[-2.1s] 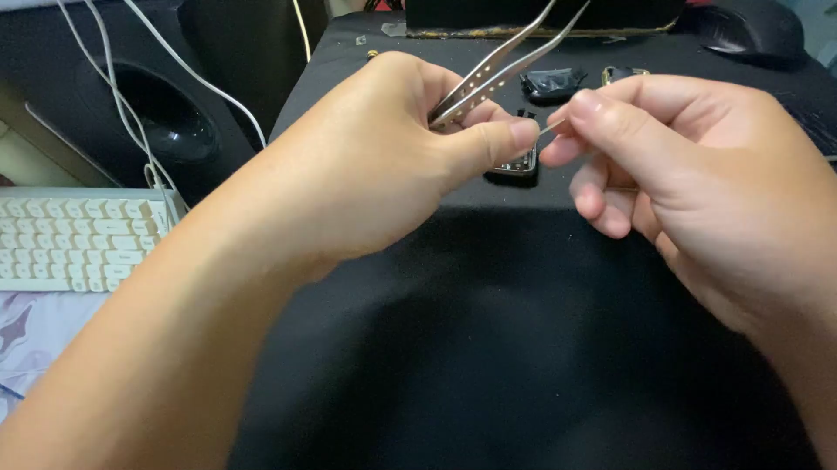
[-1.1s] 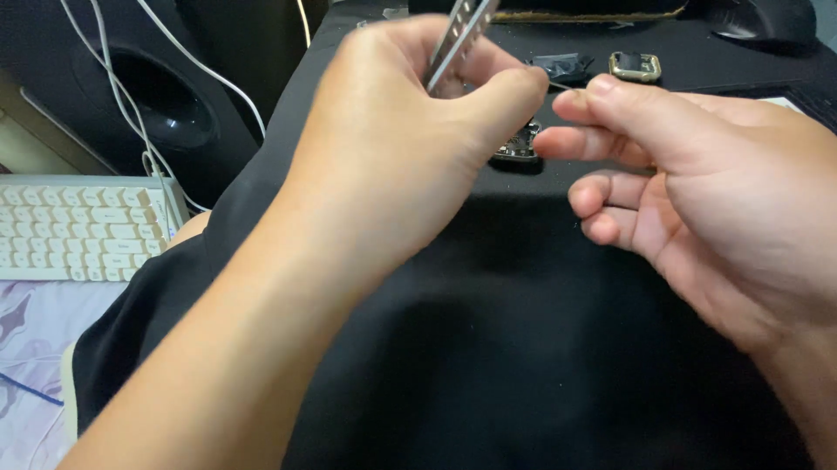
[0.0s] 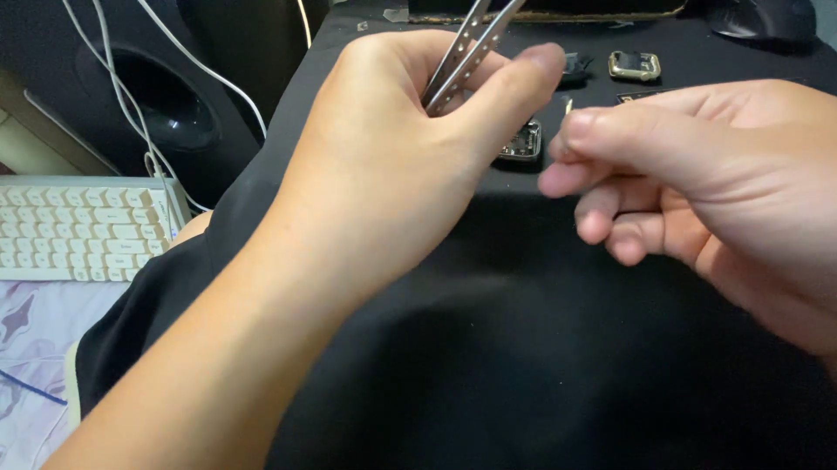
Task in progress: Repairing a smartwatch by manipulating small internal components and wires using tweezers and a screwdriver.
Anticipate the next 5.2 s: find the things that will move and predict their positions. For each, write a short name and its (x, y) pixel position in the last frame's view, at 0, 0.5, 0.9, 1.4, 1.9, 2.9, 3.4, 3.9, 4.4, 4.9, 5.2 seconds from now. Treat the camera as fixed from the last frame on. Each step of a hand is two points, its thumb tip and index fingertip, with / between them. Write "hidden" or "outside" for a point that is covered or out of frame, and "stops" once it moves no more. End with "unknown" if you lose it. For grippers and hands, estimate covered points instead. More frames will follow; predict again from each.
curved metal tweezers: (471, 47) (538, 40) (502, 121) (496, 118) (469, 120) (469, 118) (470, 119) stops
thin metal bracket: (568, 108) (559, 117) (567, 106) (565, 105) (544, 108) (506, 123) (500, 125) (499, 125) hidden hidden hidden
open smartwatch body: (522, 142) (522, 142) (522, 142) (522, 142) (522, 142) (506, 136) stops
left hand: (552, 53)/(499, 144) (504, 36)/(522, 119) (491, 130)/(486, 178) (485, 126)/(470, 184) (461, 129)/(464, 175) (451, 115)/(456, 152) (456, 120)/(454, 152) (466, 122)/(458, 148) stops
right hand: (567, 123)/(551, 162) (575, 115)/(566, 147) (581, 102)/(571, 138) (580, 100)/(571, 134) (565, 103)/(569, 105) (497, 158)/(524, 134) (493, 160)/(508, 129) (494, 158)/(507, 133) stops

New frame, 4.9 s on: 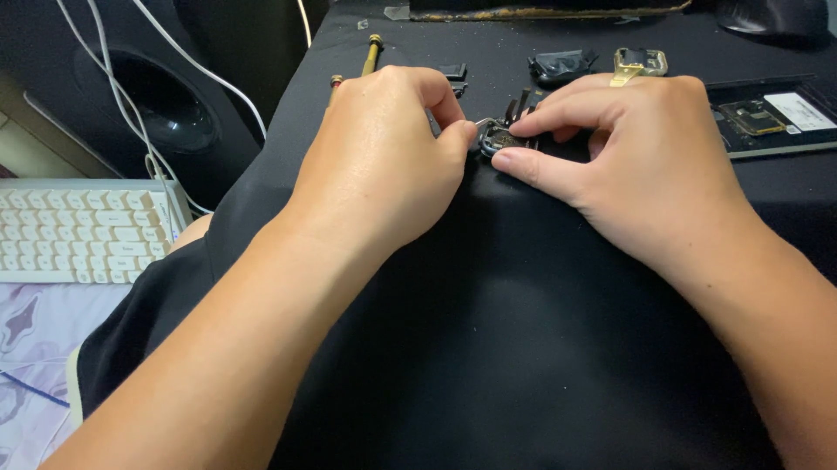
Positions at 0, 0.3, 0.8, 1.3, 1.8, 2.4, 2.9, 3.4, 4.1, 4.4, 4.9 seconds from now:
curved metal tweezers: (479, 124) (478, 125) (475, 126) (474, 127) (473, 127) (474, 126) (475, 129) (475, 129) (475, 128) (475, 129) (289, 60)
left hand: (470, 125)/(462, 150) (467, 126)/(458, 152) (466, 127)/(459, 150) (464, 128)/(456, 150) (461, 129)/(453, 148) (462, 129)/(456, 151) (458, 135)/(451, 150) (458, 134)/(453, 149) (459, 134)/(452, 151) (459, 135)/(451, 154) (274, 95)/(277, 49)

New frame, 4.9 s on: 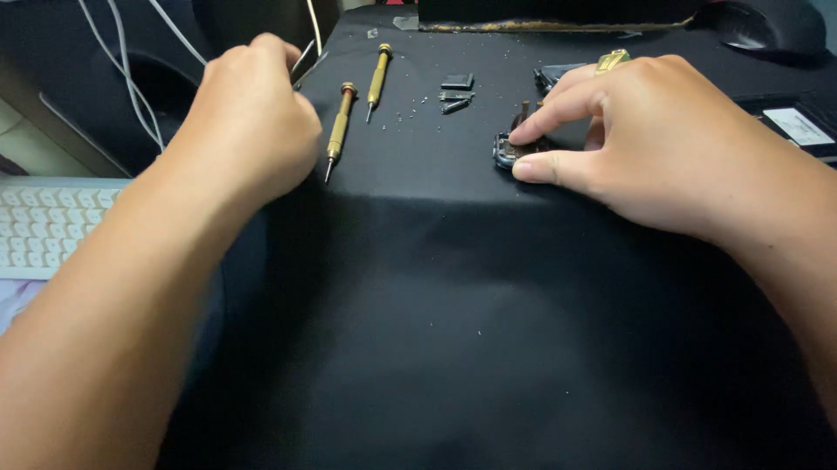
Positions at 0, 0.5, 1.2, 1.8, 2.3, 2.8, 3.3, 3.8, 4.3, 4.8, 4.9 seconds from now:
curved metal tweezers: (303, 65) (338, 86) (333, 110) stops
brass screwdriver with red band: (339, 129) (339, 129) (339, 134) (326, 57) (338, 37) (346, 48) (350, 51) (369, 50) (450, 78) stops
left hand: (288, 99)/(292, 55) (339, 96)/(328, 118) (361, 97)/(297, 80) (312, 19)/(333, 37) (355, 48)/(311, 9) (371, 57)/(320, 32) (373, 59)/(328, 40) (389, 56)/(329, 6) (474, 88)/(402, 33) (476, 90)/(411, 35) (478, 90)/(413, 36)
right hand: (518, 170)/(512, 153) (525, 173)/(514, 156) (523, 171)/(518, 153) (524, 168)/(514, 156) (522, 169)/(513, 156) (523, 168)/(514, 154) (523, 168)/(514, 150) (522, 169)/(513, 155) (512, 146)/(512, 151) (527, 131)/(535, 160) (527, 132)/(531, 157)

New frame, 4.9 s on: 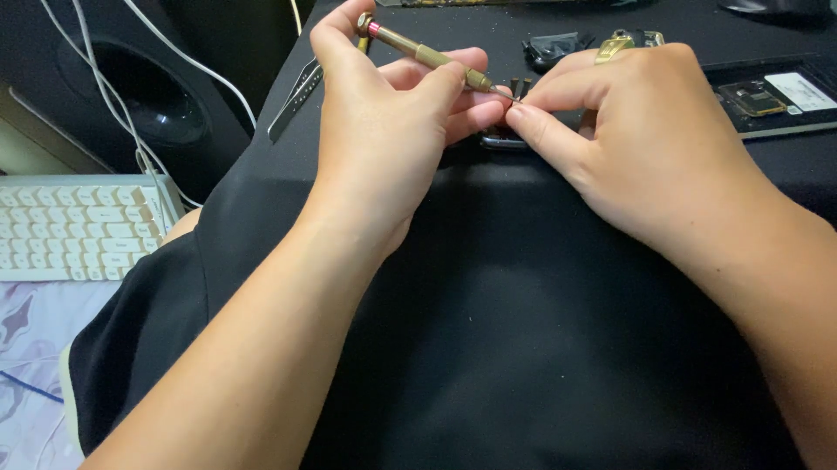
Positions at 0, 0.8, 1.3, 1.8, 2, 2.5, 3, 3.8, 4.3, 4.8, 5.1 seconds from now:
brass screwdriver with red band: (430, 56) (429, 55) (427, 29) (442, 30) (448, 29) (469, 29) (492, 21) (486, 31) (481, 30) (483, 18) (483, 20)
left hand: (457, 68)/(386, 12) (447, 73)/(388, 9) (443, 37)/(407, 18) (459, 49)/(424, 26) (464, 49)/(435, 25) (471, 52)/(462, 42) (497, 34)/(484, 24) (478, 15)/(477, 5) (477, 9)/(485, 24) (505, 29)/(469, 29) (488, 35)/(466, 32)
right hand: (512, 112)/(518, 139) (511, 117)/(519, 139) (506, 120)/(505, 134) (509, 122)/(503, 132) (511, 122)/(505, 132) (512, 121)/(509, 132) (512, 120)/(512, 133) (511, 119)/(506, 131) stops

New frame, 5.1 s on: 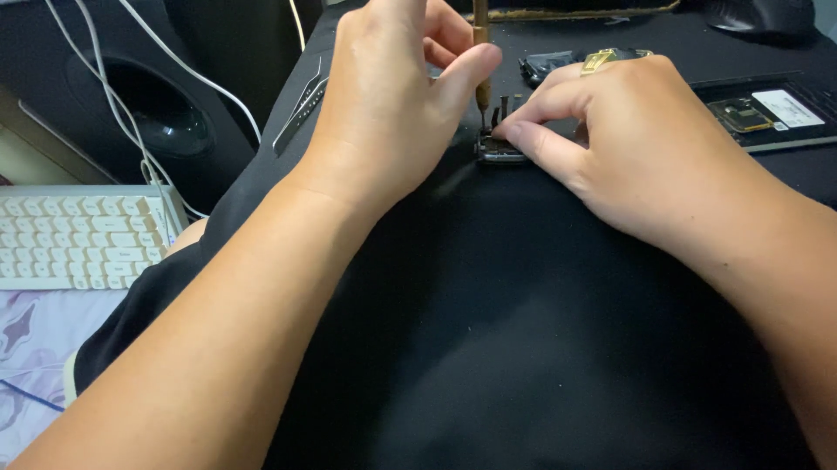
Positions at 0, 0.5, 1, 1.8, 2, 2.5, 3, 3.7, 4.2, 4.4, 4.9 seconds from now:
open smartwatch body: (500, 149) (503, 147) (506, 142) (517, 157) (517, 157) (522, 158) (520, 156) (515, 145) stops
brass screwdriver with red band: (481, 39) (396, 53) (388, 54) (398, 59) (397, 59) (402, 64) (357, 52) (369, 51) (365, 42) (395, 75) (415, 96)
left hand: (486, 53)/(466, 51) (394, 49)/outside (379, 45)/outside (395, 53)/(349, 4) (395, 57)/(352, 9) (402, 57)/(358, 14) (346, 40)/(308, 17) (364, 33)/(374, 55) (362, 35)/(335, 17) (400, 70)/(343, 30) (430, 99)/(374, 39)
right hand: (506, 133)/(501, 139) (511, 138)/(506, 143) (482, 166)/(535, 78) (494, 195)/(518, 167) (496, 196)/(522, 175) (494, 204)/(512, 190) (495, 194)/(511, 190) (492, 177)/(506, 170) (491, 172)/(507, 165) (492, 172)/(509, 161) (495, 171)/(515, 161)

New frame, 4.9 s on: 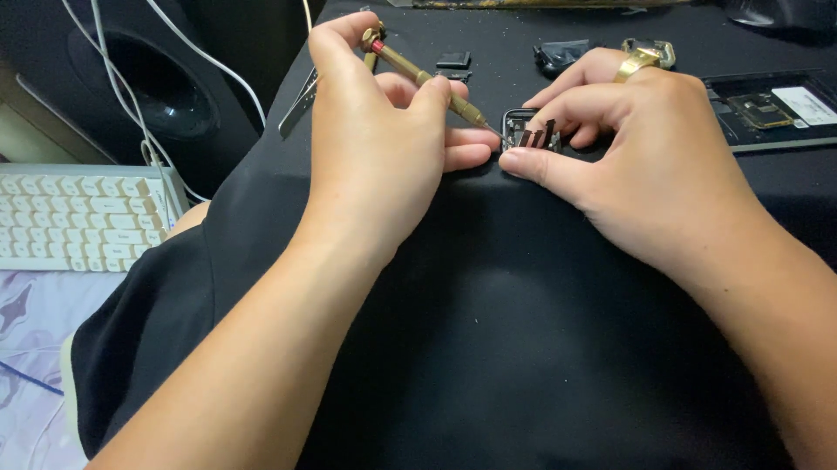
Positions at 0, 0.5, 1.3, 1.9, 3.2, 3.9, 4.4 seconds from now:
brass screwdriver with red band: (429, 82) (431, 84) (444, 63) (405, 73) (466, 34) (479, 38) (484, 41)
left hand: (445, 85)/(387, 21) (446, 88)/(391, 21) (456, 76)/(422, 27) (408, 71)/(347, 10) (496, 58)/(450, 15) (503, 68)/(463, 24) (502, 71)/(467, 22)

